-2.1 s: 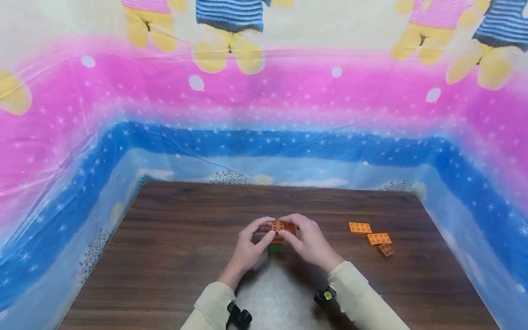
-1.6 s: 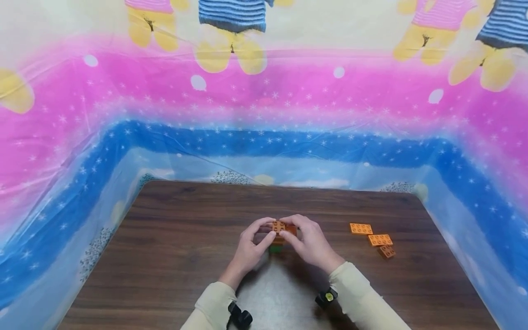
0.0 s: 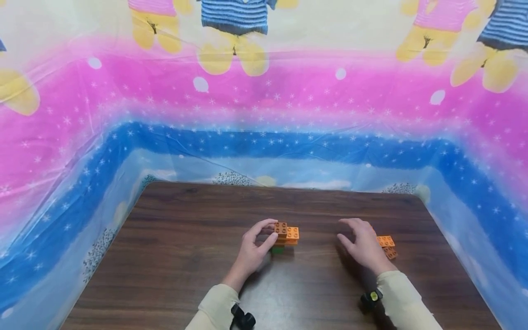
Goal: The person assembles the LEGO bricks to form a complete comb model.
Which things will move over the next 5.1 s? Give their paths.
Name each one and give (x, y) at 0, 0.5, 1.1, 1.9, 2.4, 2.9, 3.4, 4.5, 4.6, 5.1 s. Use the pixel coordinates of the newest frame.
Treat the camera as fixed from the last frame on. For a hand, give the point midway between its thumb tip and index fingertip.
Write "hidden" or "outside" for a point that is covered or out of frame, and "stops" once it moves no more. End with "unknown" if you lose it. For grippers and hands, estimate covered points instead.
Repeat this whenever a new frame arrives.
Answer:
flat orange LEGO plate: (363, 229) (363, 229) (362, 230) (357, 232) (357, 230) (346, 227) (328, 225) (300, 224) (298, 224) (290, 226)
right hand: (330, 225) (349, 226) (352, 228) (349, 230) (349, 228) (338, 224) (322, 223) (295, 222) (293, 223) (285, 224)

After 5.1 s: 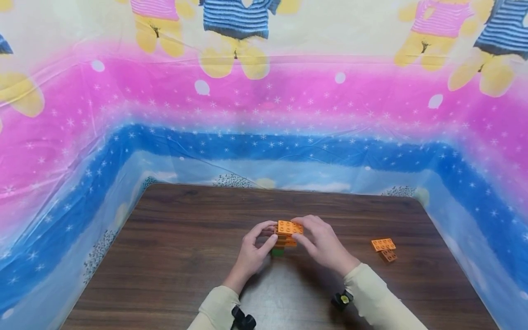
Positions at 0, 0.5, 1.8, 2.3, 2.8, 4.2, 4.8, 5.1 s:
right hand: (285, 226) (284, 226) (282, 225) (282, 225) (282, 225) (281, 226) (300, 221) (315, 221)

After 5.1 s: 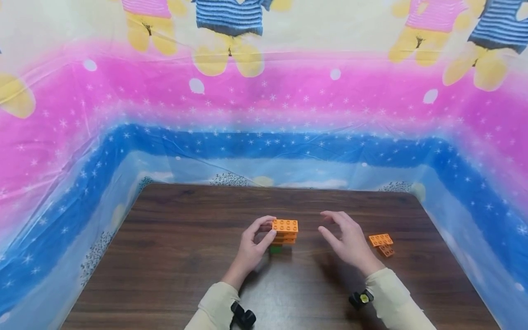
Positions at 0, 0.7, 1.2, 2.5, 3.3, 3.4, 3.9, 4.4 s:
small brown LEGO brick: (387, 250) (384, 251) (382, 251) (374, 252) (360, 245) (357, 243) (337, 234) (320, 221)
right hand: (312, 219) (345, 230) (365, 243) (359, 249) (346, 240) (343, 238) (326, 230) (309, 218)

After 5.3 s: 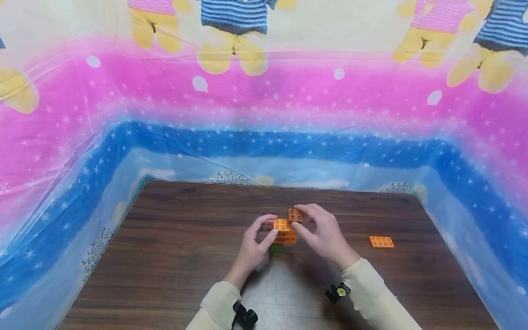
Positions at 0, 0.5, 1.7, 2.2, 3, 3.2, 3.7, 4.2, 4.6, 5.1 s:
small brown LEGO brick: (295, 215) (284, 220) stops
right hand: (287, 214) (276, 218) (274, 219) (275, 218) (278, 217) (278, 218) (278, 218) (278, 219) (288, 216) (326, 223)

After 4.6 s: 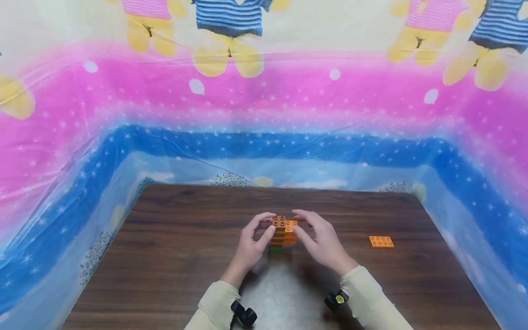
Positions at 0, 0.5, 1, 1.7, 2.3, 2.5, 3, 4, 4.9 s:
flat orange LEGO plate: (381, 241) (381, 241) (381, 241) (378, 244) (374, 244) (372, 244) (362, 239) (332, 229) (293, 219)
right hand: (286, 217) (324, 224) (353, 232) (366, 240) (364, 242) (363, 241) (352, 236) (324, 226) (287, 216)

